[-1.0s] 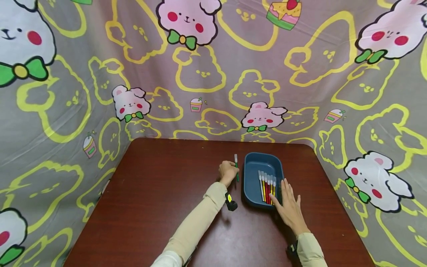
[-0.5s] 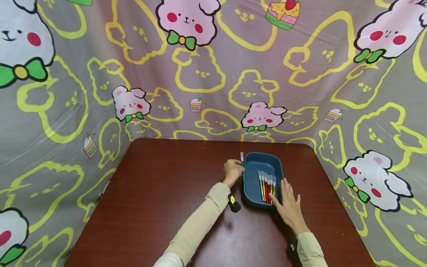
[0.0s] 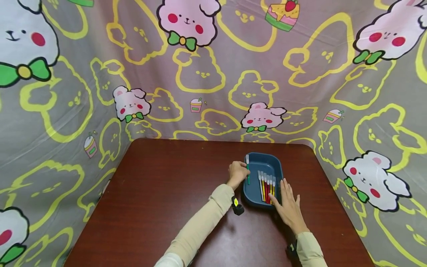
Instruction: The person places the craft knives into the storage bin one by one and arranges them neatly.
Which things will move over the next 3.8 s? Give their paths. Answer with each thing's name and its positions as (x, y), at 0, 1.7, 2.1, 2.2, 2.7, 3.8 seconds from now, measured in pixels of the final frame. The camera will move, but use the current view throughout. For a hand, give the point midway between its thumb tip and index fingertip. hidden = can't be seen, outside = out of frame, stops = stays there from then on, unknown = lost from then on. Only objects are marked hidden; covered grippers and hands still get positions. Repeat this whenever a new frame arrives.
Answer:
green craft knife: (248, 169) (260, 184) stops
left hand: (248, 169) (257, 181) stops

